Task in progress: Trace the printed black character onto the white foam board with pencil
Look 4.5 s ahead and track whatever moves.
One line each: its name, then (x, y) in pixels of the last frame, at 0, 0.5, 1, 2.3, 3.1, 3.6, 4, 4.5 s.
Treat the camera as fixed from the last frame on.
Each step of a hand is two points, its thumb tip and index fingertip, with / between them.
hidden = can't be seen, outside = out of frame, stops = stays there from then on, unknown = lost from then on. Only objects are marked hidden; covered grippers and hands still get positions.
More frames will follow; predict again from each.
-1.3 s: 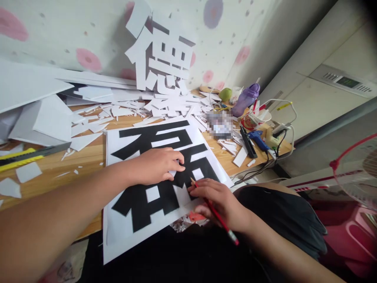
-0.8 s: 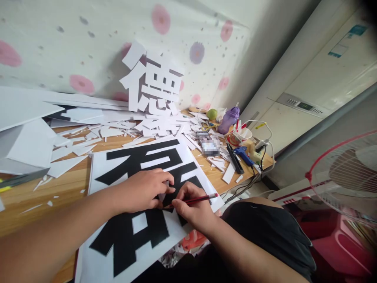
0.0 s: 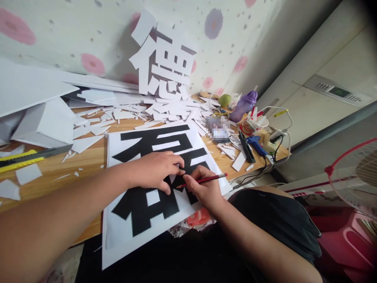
red pencil: (201, 181) (200, 183) (205, 183) (209, 181) (214, 187) (215, 188) (202, 187) (200, 189)
right hand: (183, 175)/(194, 185) (180, 178)/(191, 187) (189, 179)/(200, 188) (194, 175)/(204, 185) (198, 185)/(209, 193) (197, 188)/(210, 196) (183, 180)/(194, 190) (182, 182)/(192, 194)

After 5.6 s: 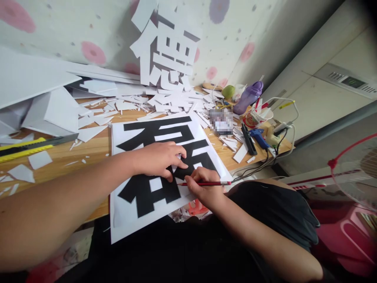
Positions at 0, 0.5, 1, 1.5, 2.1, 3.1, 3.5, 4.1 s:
red pencil: (204, 183) (209, 189) (211, 187) (202, 202) (203, 202) (209, 189) (196, 197) (197, 198)
left hand: (169, 177)/(185, 170) (170, 178)/(184, 170) (165, 184)/(186, 170) (165, 201)/(185, 173) (164, 202)/(184, 173) (170, 188)/(186, 171) (163, 188)/(187, 171) (163, 189)/(187, 171)
right hand: (186, 177)/(197, 187) (190, 184)/(203, 194) (190, 183)/(202, 194) (179, 196)/(191, 208) (181, 194)/(193, 208) (193, 182)/(206, 194) (173, 192)/(184, 203) (176, 193)/(190, 205)

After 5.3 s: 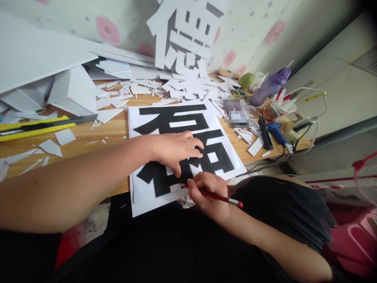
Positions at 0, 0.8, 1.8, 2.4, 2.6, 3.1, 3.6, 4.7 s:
red pencil: (211, 195) (202, 193) (199, 164) (192, 167) (194, 169) (196, 171) (190, 171) (186, 169)
left hand: (176, 173)/(200, 159) (178, 173)/(201, 161) (181, 154)/(198, 156) (180, 153)/(195, 157) (181, 153)/(196, 157) (183, 155)/(197, 155) (179, 154)/(195, 155) (150, 172)/(184, 150)
right hand: (189, 181)/(202, 197) (179, 183)/(189, 197) (175, 158)/(186, 167) (173, 161)/(182, 172) (176, 164)/(184, 173) (176, 167)/(187, 177) (171, 167)/(183, 174) (170, 169)/(183, 172)

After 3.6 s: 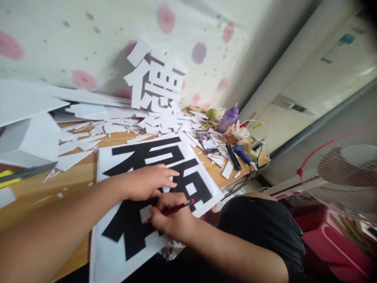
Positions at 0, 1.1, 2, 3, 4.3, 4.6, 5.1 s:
red pencil: (171, 211) (167, 209) (166, 214) (175, 207) (181, 203) (183, 202) (182, 200)
left hand: (159, 191)/(176, 189) (125, 222)/(164, 186) (119, 227)/(162, 188) (137, 225)/(169, 189) stops
right hand: (150, 211)/(164, 217) (149, 213)/(163, 214) (146, 216)/(162, 215) (156, 206)/(166, 216) (162, 203)/(173, 213) (165, 201)/(177, 210) (164, 195)/(173, 207)

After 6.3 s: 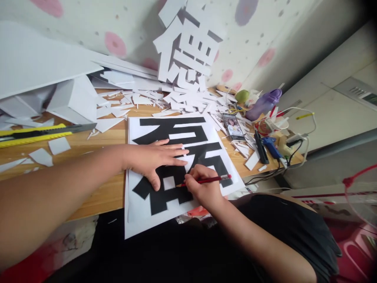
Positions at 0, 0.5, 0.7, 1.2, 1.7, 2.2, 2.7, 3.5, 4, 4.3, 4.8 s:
red pencil: (204, 181) (204, 172) (195, 172) (194, 175) (204, 172) (213, 165) (199, 162) stops
left hand: (157, 190)/(186, 166) (157, 190)/(188, 165) (158, 191)/(187, 165) (156, 191)/(189, 165) (157, 193)/(189, 166) (162, 189)/(186, 167) (176, 164)/(181, 157) (175, 154)/(175, 159) (172, 153)/(175, 160) (171, 153)/(174, 160) (169, 170)/(177, 160)
right hand: (187, 176)/(197, 186) (185, 166)/(194, 178) (176, 167)/(186, 177) (174, 171)/(184, 180) (183, 164)/(192, 176) (199, 153)/(197, 164) (190, 151)/(182, 149) (247, 136)/(242, 136) (245, 140)/(239, 139) (246, 136)/(240, 131) (194, 162)/(186, 161)

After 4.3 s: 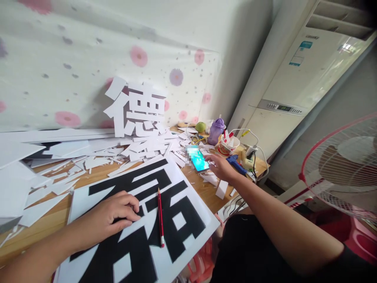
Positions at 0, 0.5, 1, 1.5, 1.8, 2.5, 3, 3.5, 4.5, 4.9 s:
red pencil: (161, 217) (163, 219) (160, 233) (151, 260) (151, 262) (155, 257) (155, 258) (152, 236) (160, 239) (167, 234)
left hand: (132, 219)/(138, 225) (130, 245)/(141, 225) (129, 250)/(142, 225) (128, 251)/(142, 226) (127, 252)/(143, 225) (127, 251)/(143, 226) (127, 251)/(143, 225) (119, 260)/(144, 224) (119, 259)/(146, 224) (119, 258)/(150, 226)
right hand: (211, 166)/(204, 163) (159, 221)/(150, 222) (148, 228)/(153, 231) (129, 267)/(135, 274) (131, 267)/(134, 281) (136, 260)/(138, 275) (135, 264)/(136, 279) (136, 240)/(140, 245) (144, 239)/(147, 250) (153, 232)/(155, 244)

